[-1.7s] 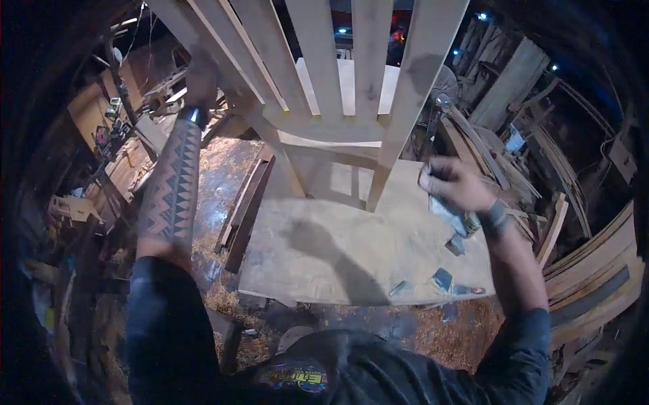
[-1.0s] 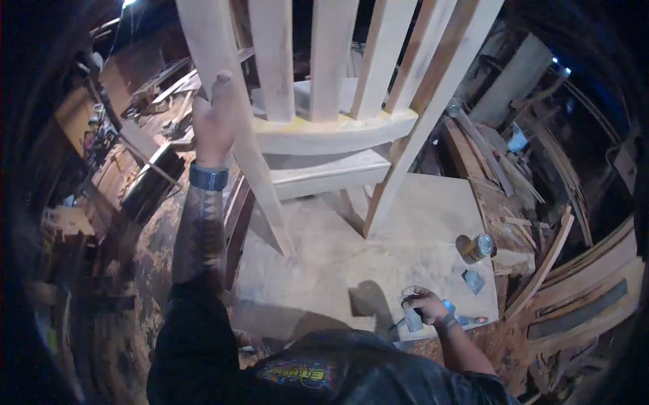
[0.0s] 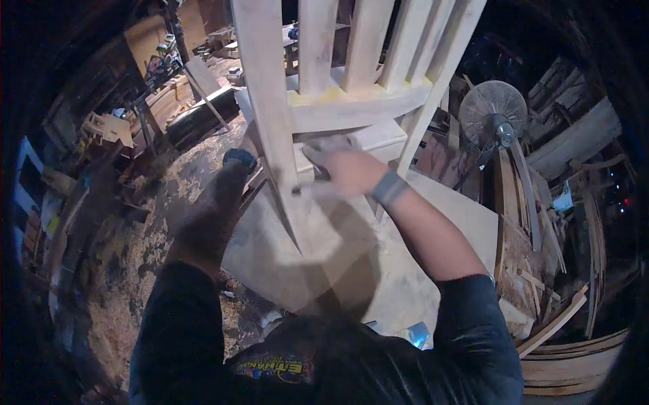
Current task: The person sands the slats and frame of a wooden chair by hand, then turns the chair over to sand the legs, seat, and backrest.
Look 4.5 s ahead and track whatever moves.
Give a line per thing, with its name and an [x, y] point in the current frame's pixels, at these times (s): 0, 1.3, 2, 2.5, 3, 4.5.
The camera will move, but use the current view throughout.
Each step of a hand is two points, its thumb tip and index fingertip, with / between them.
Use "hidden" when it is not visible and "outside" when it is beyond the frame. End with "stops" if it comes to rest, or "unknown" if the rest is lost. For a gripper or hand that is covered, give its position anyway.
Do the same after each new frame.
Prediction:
folded sandpaper piece: [322, 157] [346, 152] [391, 139] [385, 140] [380, 140] [387, 134]
left hand: [269, 111]/[274, 111] [284, 131]/[287, 120] [283, 135]/[284, 121] [277, 134]/[279, 121] stops
right hand: [315, 181]/[308, 148] [341, 178]/[333, 160] [386, 155]/[381, 135] [401, 135]/[396, 124] [384, 156]/[392, 140] [389, 153]/[391, 133]

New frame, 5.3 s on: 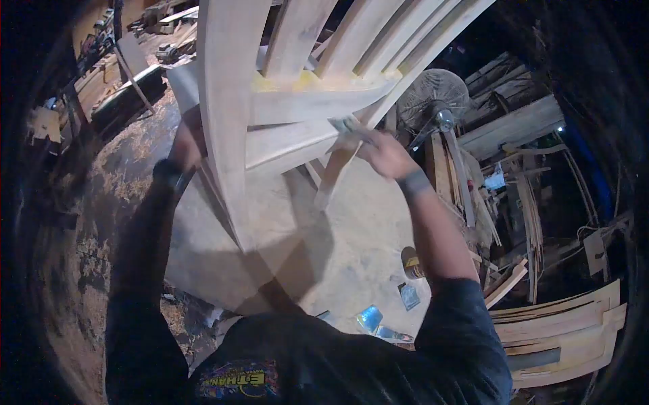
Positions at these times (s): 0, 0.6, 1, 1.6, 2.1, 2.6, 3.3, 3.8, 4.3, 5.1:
wooden slat-back chair: [309, 104] [313, 99] [304, 93] [302, 93] [301, 94] [294, 94] [292, 94] [311, 104] [326, 137] [335, 150]
folded sandpaper piece: [346, 129] [333, 189] [349, 136] [354, 121] [368, 128] [367, 123] [371, 136] [373, 151] [395, 189] [344, 225]
left hand: [211, 119]/[213, 109] [349, 206]/[338, 164] [329, 146]/[344, 127] [352, 125]/[345, 108] [384, 136]/[357, 111] [384, 139]/[365, 124] [357, 159]/[363, 135] [376, 160]/[372, 141] [387, 200]/[392, 178] [376, 239]/[347, 214]
right hand: [360, 147]/[351, 128] [334, 239]/[335, 203] [410, 102]/[416, 85] [415, 39]/[397, 37] [421, 42]/[403, 38] [419, 40]/[402, 37] [427, 42]/[406, 35] [454, 59]/[429, 64] [491, 101]/[474, 97] [488, 98]/[480, 87]

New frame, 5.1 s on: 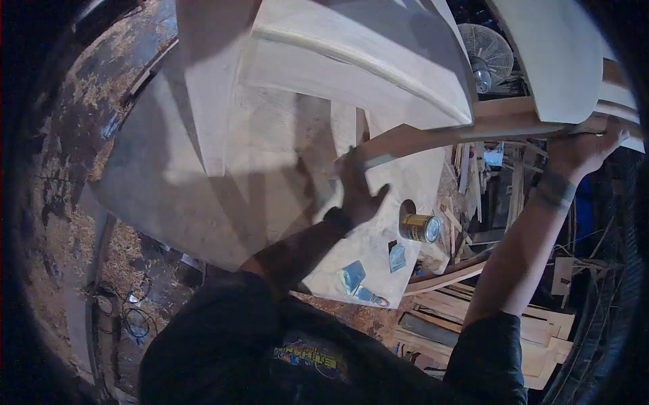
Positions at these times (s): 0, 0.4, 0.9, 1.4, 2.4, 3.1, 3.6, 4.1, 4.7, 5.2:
wooden slat-back chair: [385, 56] [384, 49] [374, 47] [362, 35] [423, 13] [371, 7] outside [427, 8] [351, 5] [352, 3]
folded sandpaper piece: [355, 160] [351, 162] [393, 138] [302, 194] [257, 97] [274, 138] [274, 137] outside [210, 64] [144, 129]
left hand: [392, 189]/[364, 147] [386, 187]/[356, 155] [398, 156]/[397, 129] [304, 197]/[311, 191] outside outside outside [239, 11]/outside [157, 126]/[180, 97] [111, 139]/[139, 96]
right hand: [616, 119]/[606, 98] [612, 120]/[606, 107] [568, 105]/[583, 106] [578, 109]/[563, 103] [241, 82]/[253, 74] [301, 130]/[300, 113] [303, 129]/[296, 115] [131, 49]/[139, 24] [197, 90]/[203, 64] [137, 134]/[156, 111]

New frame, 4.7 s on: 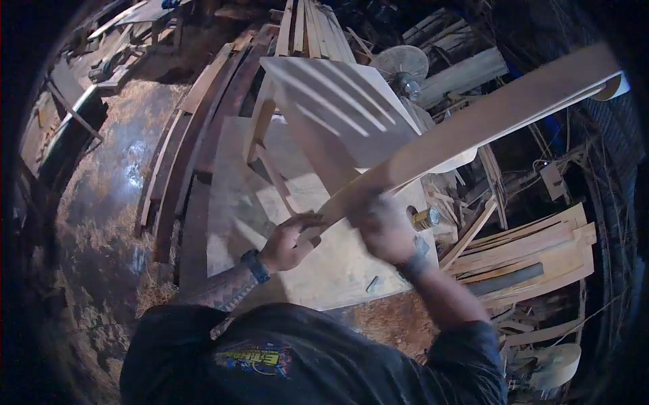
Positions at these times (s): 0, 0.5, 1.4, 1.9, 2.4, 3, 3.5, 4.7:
folded sandpaper piece: [363, 210] [304, 245] [325, 145] [282, 90] [280, 84] [290, 98] [291, 90] [314, 154]
left hand: [316, 240]/[319, 222] [294, 258]/[291, 230] [311, 164]/[333, 145] [290, 115]/[305, 101] [296, 112]/[301, 94] [280, 94]/[290, 79] [280, 84]/[287, 71] [298, 146]/[309, 133]
right hand: [365, 220]/[358, 210] [305, 249]/[301, 234] [390, 134]/[387, 123] stops

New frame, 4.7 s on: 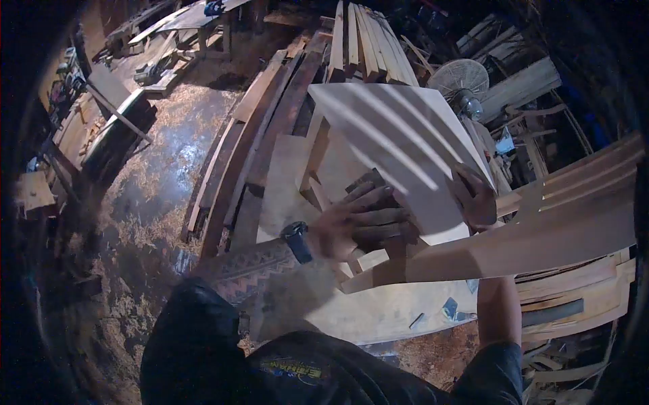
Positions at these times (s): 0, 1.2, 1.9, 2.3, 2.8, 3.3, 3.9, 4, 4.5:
wooden slat-back chair: [446, 218] [441, 221] [439, 218] [439, 216] [437, 217] [438, 215] [437, 217] [437, 217] [442, 231]
folded sandpaper piece: [373, 197] [336, 132] [351, 169] [379, 222] [363, 198] [379, 228] [380, 240] [382, 261] [386, 266]
left hand: [356, 187]/[368, 174] [333, 164]/[341, 148] [356, 194]/[368, 171] [387, 263]/[402, 238] [363, 246]/[363, 235] [378, 262]/[390, 249] [390, 271]/[403, 255] [383, 281]/[393, 264] [391, 289]/[396, 264]

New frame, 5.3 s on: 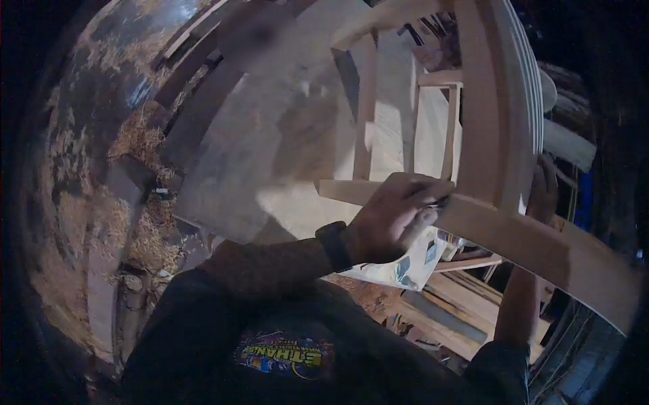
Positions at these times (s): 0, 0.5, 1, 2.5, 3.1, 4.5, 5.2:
wooden slat-back chair: [497, 177] [520, 168] [514, 176] [502, 175] [502, 176] [500, 145] [504, 144]
folded sandpaper piece: [434, 200] [405, 195] [436, 202] [435, 203] [402, 197] [393, 186] [334, 192]
left hand: [435, 218]/[445, 189] [417, 226]/[429, 204] [439, 246]/[463, 221] [440, 219]/[460, 196] [407, 212]/[422, 184] [395, 206]/[402, 174] [331, 191]/[342, 180]
right hand: [538, 167]/[536, 156] [539, 167]/[539, 155] [537, 164]/[535, 154] [535, 163]/[536, 152] [536, 164]/[537, 153] [525, 174]/[534, 155] [527, 171]/[534, 152]

